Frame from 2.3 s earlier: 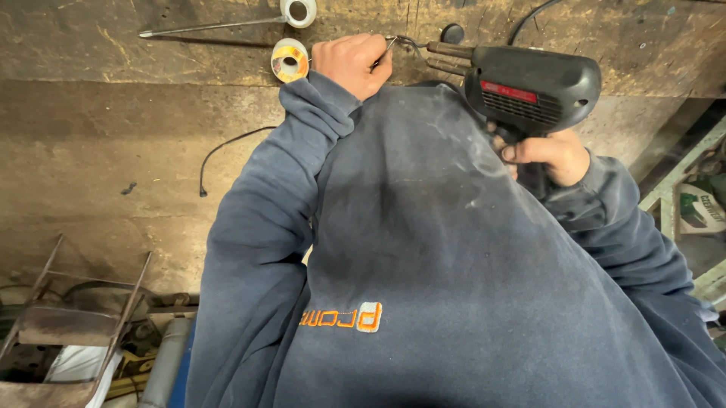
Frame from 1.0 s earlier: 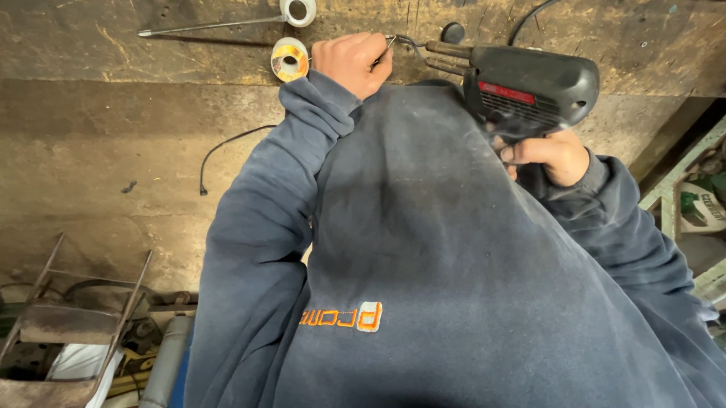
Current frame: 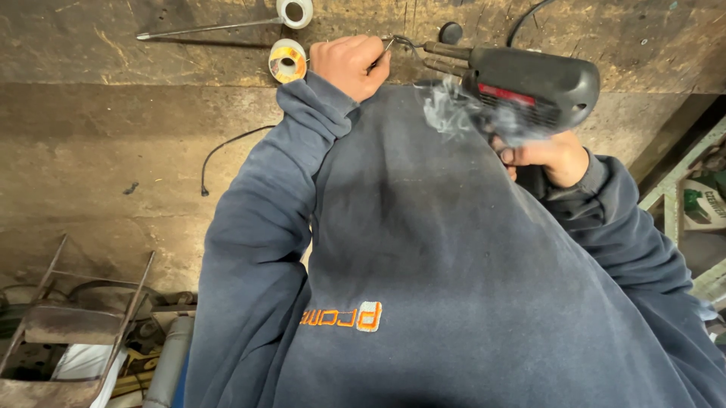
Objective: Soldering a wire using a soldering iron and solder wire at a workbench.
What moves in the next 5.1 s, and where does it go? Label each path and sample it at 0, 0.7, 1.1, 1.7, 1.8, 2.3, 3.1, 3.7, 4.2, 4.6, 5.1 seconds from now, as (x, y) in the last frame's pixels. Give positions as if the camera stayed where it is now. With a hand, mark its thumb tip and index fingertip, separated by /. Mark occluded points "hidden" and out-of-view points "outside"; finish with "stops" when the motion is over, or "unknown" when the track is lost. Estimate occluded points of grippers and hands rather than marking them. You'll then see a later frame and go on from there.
black soldering gun with red label: (529, 92) (525, 111) (521, 108) stops
left hand: (388, 52)/(369, 62) (388, 50)/(367, 62) (390, 51)/(369, 62) (391, 48)/(372, 59) (390, 48)/(371, 59) (389, 48)/(371, 59) (389, 49)/(370, 59) (392, 47)/(371, 56) (381, 54)/(372, 48) (380, 38)/(375, 13) (375, 49)/(372, 13)
right hand: (511, 154)/(495, 132) (503, 172)/(495, 154) (502, 170)/(487, 139) (501, 168)/(486, 140) (501, 168)/(486, 140) (501, 168)/(485, 139) (501, 169)/(492, 152) (500, 165)/(487, 138) stops

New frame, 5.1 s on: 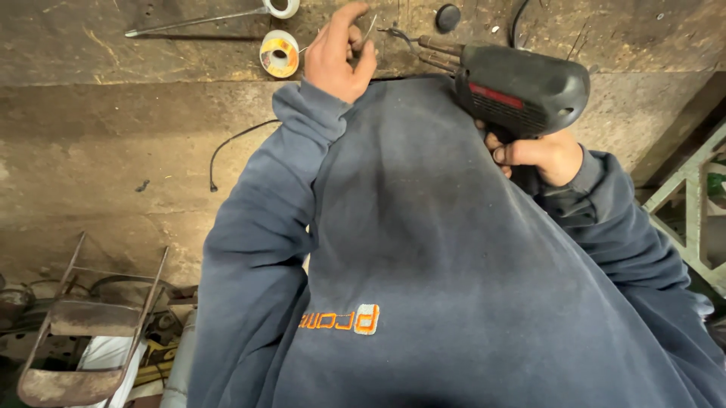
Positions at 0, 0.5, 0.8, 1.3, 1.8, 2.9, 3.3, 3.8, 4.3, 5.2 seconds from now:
black soldering gun with red label: (520, 92) (523, 95) (525, 100) (526, 101) (537, 101) (529, 98) (528, 97) (526, 95) (527, 94) (522, 88)
left hand: (367, 43)/(361, 7) (352, 36)/(351, 13) (350, 34)/(352, 12) (384, 66)/(398, 28) (368, 81)/(364, 75) (385, 32)/(383, 22) (370, 44)/(361, 48) (381, 18)/(363, 25) (378, 37)/(356, 47) (366, 41)/(366, 30)
right hand: (504, 154)/(486, 126) (504, 159)/(486, 128) (506, 162)/(485, 128) (509, 164)/(496, 146) (512, 162)/(490, 125) stops

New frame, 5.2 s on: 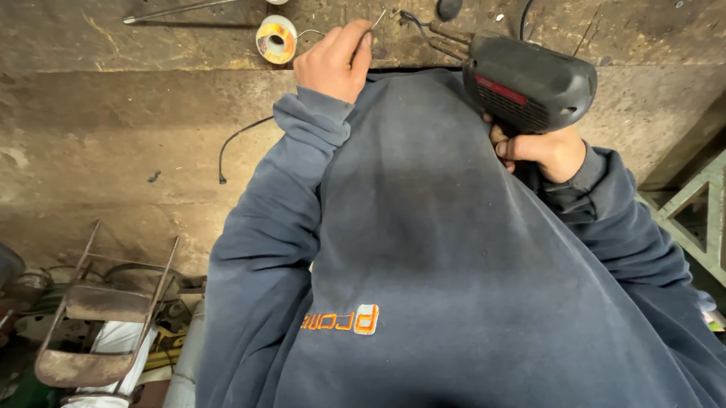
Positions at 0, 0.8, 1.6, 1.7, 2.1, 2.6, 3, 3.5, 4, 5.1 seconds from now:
black soldering gun with red label: (526, 85) (531, 82) (527, 81) (526, 81) (528, 80) (528, 82) (529, 80) (531, 80) (535, 76) (538, 75)
left hand: (368, 37)/(368, 25) (374, 37)/(378, 18) (374, 36)/(379, 19) (374, 36)/(379, 18) (375, 37)/(381, 18) (377, 31)/(380, 17) (378, 32)/(380, 18) stops

